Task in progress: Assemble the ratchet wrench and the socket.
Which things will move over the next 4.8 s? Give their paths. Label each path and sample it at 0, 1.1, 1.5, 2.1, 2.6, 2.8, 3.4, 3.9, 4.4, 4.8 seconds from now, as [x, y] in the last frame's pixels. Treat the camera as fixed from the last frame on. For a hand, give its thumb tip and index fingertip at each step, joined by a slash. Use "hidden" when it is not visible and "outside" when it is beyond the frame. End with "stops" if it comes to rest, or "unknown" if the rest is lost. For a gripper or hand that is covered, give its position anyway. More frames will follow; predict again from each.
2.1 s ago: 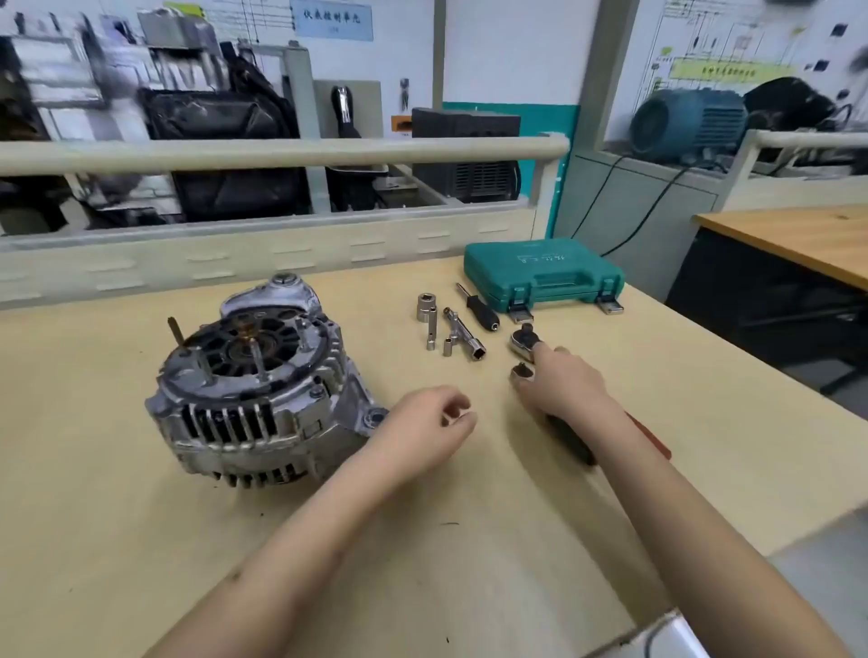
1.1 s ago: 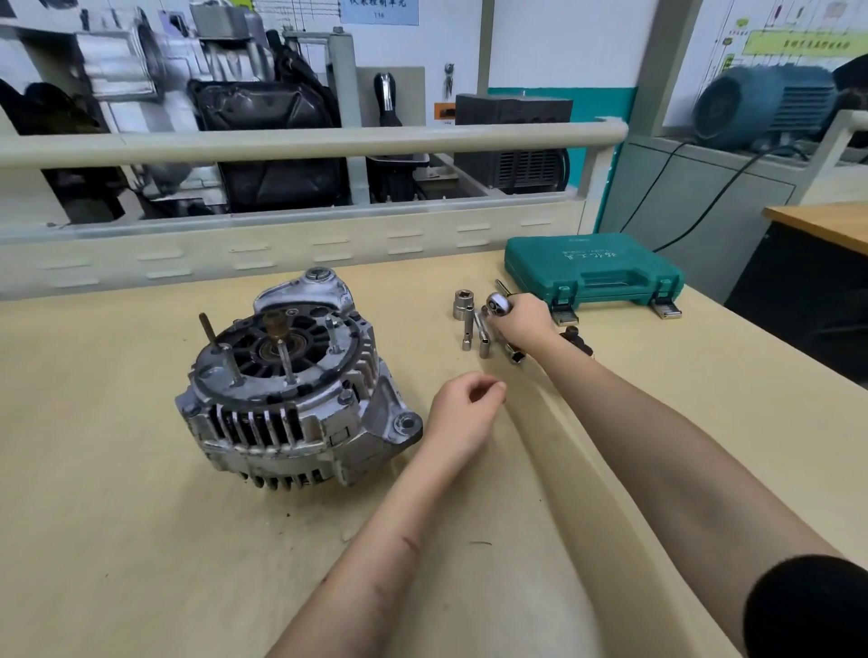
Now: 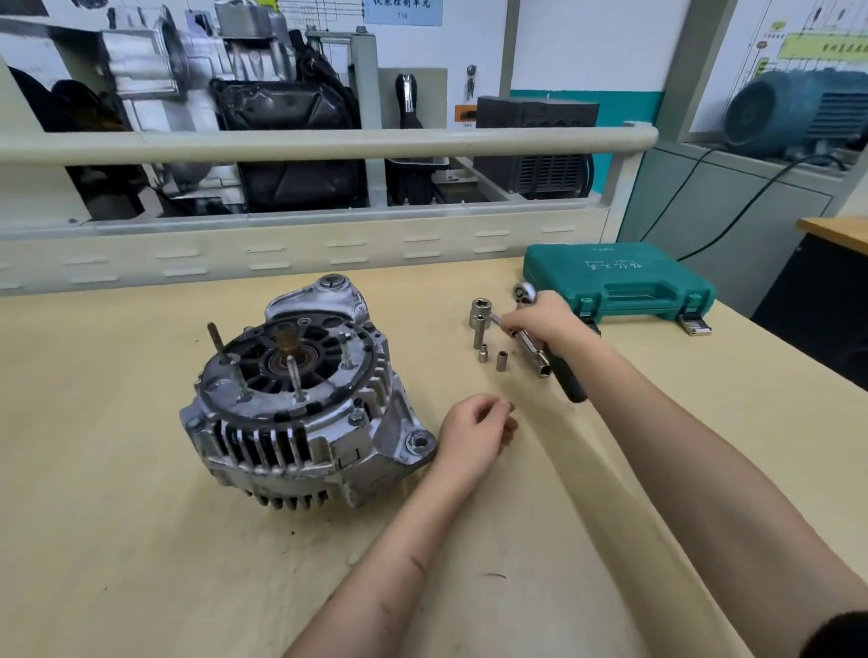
green-handled ratchet wrench: [553, 350] [605, 455] [627, 448] [618, 409] [543, 324] [540, 335] [613, 362] [629, 367] [624, 378] [614, 390]
short extension bar: [499, 322] [528, 376] [548, 383] [548, 360] [541, 344] [538, 337] [529, 316] [545, 322] [543, 333] [541, 346]
slim deep socket: [479, 332] [479, 332] [479, 332] [479, 332] [478, 335] [485, 339] [518, 360] [491, 335] [495, 343] [495, 351]
left hand: [502, 398]/[516, 412] [510, 343]/[528, 363] [522, 350]/[543, 377] [484, 345]/[515, 368] [462, 362]/[491, 367] [465, 363]/[492, 366] [487, 325]/[506, 347] [463, 317]/[486, 333] [460, 325]/[482, 344] [463, 327]/[485, 348]
right hand: [505, 328]/[520, 321] [561, 350]/[542, 390] [565, 346]/[551, 389] [561, 305]/[549, 355] [472, 315]/[488, 308] [481, 320]/[481, 316] [517, 306]/[544, 310] [540, 298]/[563, 317] [528, 313]/[561, 329] [524, 320]/[559, 339]

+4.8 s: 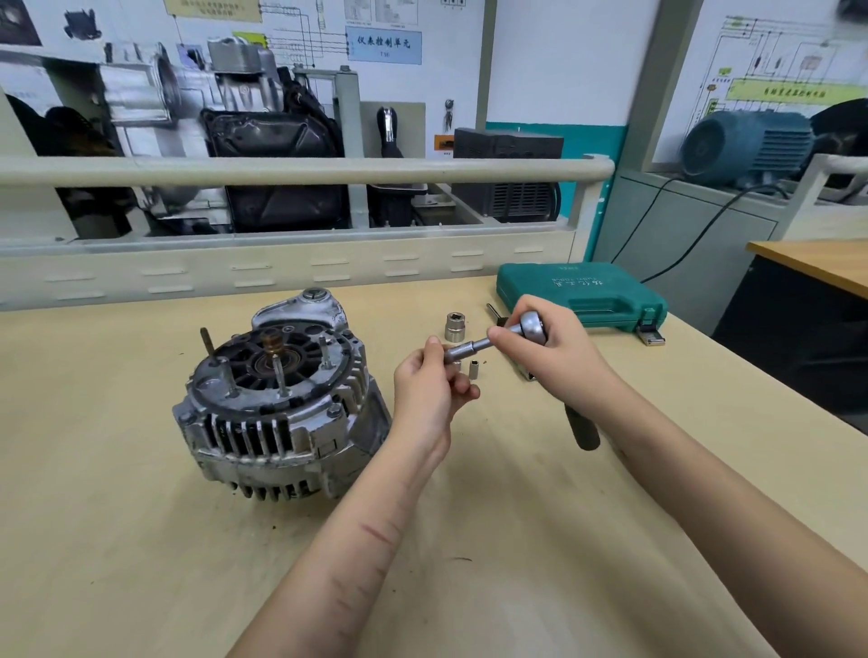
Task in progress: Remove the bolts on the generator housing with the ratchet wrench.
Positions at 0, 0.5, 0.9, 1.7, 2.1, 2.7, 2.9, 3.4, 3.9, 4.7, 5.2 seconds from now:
green-handled ratchet wrench: [563, 385] [467, 254] [296, 269] [293, 221] [302, 229] [424, 227] [431, 244] [383, 231] [365, 227] [367, 235] [361, 242]
short extension bar: [490, 342] [391, 268] [172, 333] [197, 270] [205, 271] [357, 260] [356, 294] [320, 321] [321, 306] [318, 300] [323, 312]
slim deep socket: [460, 353] [351, 320] [185, 387] [200, 323] [204, 319] [344, 303] [349, 338] [328, 359] [325, 357] [326, 363] [330, 366]
silver generator (alternator): [282, 402] [282, 402] [282, 402] [293, 404] [293, 399] [304, 409] [306, 404] [307, 412] [278, 413] stops
left hand: [433, 334]/[452, 351] [206, 279]/[247, 323] [209, 434]/[188, 385] [276, 446]/[211, 350] [291, 452]/[209, 359] [196, 389]/[222, 371] [219, 363]/[256, 372] [218, 363]/[239, 370] [316, 300]/[306, 250] [351, 335]/[338, 338] [348, 328]/[343, 335]
right hand: [485, 326]/[516, 342] [370, 218]/[397, 227] [110, 282]/[156, 264] [161, 214]/[189, 211] [171, 213]/[201, 214] [339, 215]/[360, 214] [336, 249]/[352, 245] [304, 273]/[307, 268] [301, 268]/[308, 273] [311, 273]/[289, 255] [293, 291]/[291, 261]

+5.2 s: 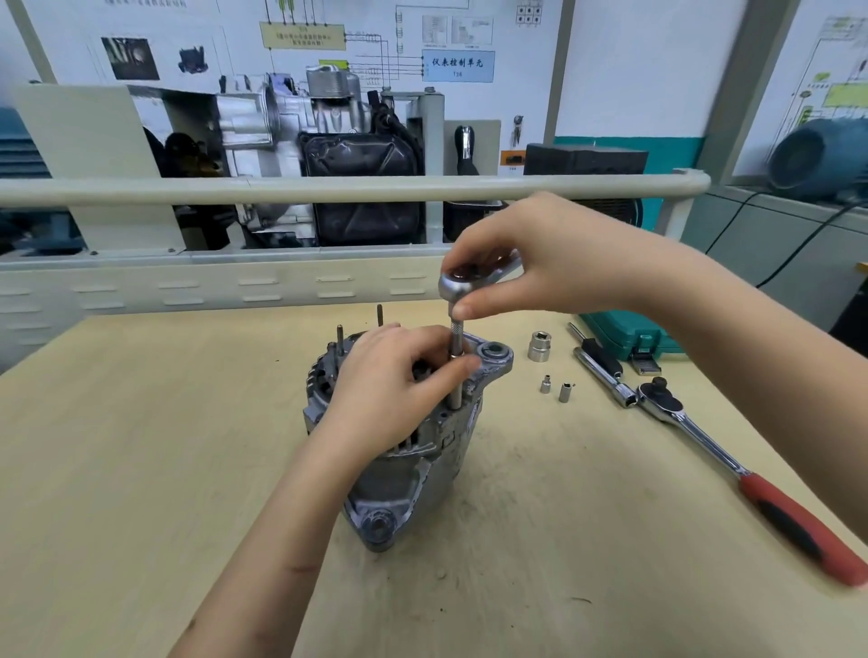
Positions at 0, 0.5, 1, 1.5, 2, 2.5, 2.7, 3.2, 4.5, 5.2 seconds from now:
green-handled ratchet wrench: [507, 266] [508, 251] [513, 253] [491, 208] [544, 279] [560, 299] [537, 268] [542, 277] [570, 274] [532, 276]
slim deep socket: [456, 388] [453, 388] [453, 387] [424, 355] hidden hidden hidden [459, 385] [458, 369] [449, 394]
left hand: [480, 350]/[468, 356] [477, 343]/[460, 367] [473, 351]/[466, 371] [460, 202]/[476, 215] [440, 205]/[455, 236] [445, 214]/[461, 255] [450, 223]/[459, 254] [473, 365]/[489, 354] [487, 353]/[440, 380] [456, 372]/[462, 363]
right hand: [440, 313]/[430, 282] [465, 274]/[449, 267] [464, 284]/[455, 271] [451, 216]/[445, 205] [460, 279]/[489, 251] [446, 270]/[525, 270] [452, 268]/[469, 255] [454, 289]/[457, 279] [415, 291]/[485, 288] [419, 312]/[429, 296]

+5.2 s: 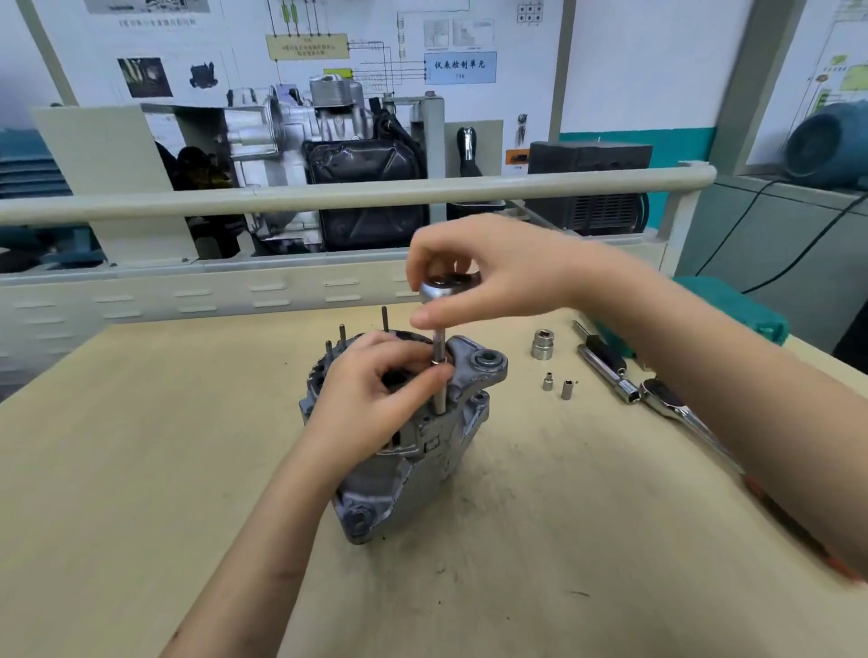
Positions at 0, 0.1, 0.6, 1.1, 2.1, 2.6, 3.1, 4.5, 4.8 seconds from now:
green-handled ratchet wrench: [515, 275] [500, 262] [499, 269] [553, 283] [552, 302] [501, 258] [552, 296] [531, 275] [554, 287]
left hand: [447, 371]/[452, 361] [451, 368]/[452, 363] [456, 363]/[457, 358] [463, 367]/[428, 391] [445, 369]/[450, 365] [456, 370]/[461, 349] [454, 372]/[454, 361] [451, 366]/[455, 362] [461, 364]/[450, 368]
right hand: [407, 313]/[417, 297] [439, 306]/[413, 293] [415, 297]/[421, 290] [383, 313]/[431, 281] [422, 308]/[441, 296] [440, 307]/[424, 308] [417, 305]/[474, 301] [432, 306]/[440, 298] [422, 310]/[463, 295]

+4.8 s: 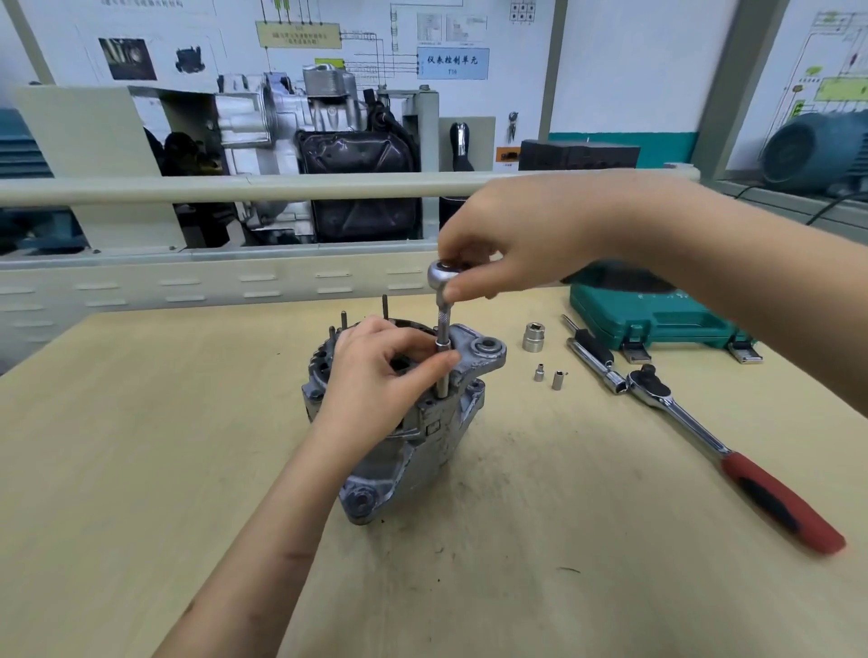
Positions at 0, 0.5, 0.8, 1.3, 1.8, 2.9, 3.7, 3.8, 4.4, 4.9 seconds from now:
green-handled ratchet wrench: [556, 275] [547, 266] [561, 301] [535, 261] [543, 265] [540, 264] [516, 256] [517, 258] [537, 264] [530, 263]
right hand: [429, 295]/[467, 283] [432, 287]/[437, 281] [415, 291]/[480, 277] [437, 295]/[437, 292] [435, 300]/[452, 279] [435, 303]/[431, 293] [444, 300]/[429, 283] [441, 306]/[438, 282] [442, 297]/[461, 289] [447, 297]/[435, 281]

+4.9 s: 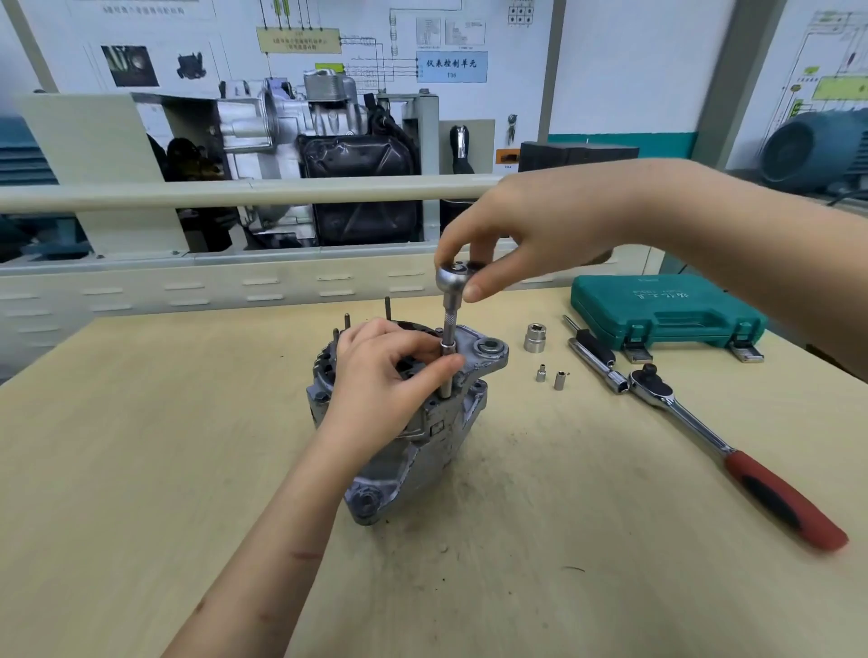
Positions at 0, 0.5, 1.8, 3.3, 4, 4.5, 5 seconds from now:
green-handled ratchet wrench: [532, 265] [542, 264] [565, 275] [540, 268] [571, 310] [534, 262] [572, 318]
right hand: [450, 298]/[438, 283] [444, 289]/[456, 280] [431, 298]/[470, 290] [427, 303]/[460, 279] [408, 287]/[479, 266] [433, 303]/[419, 271] [431, 307]/[499, 287]

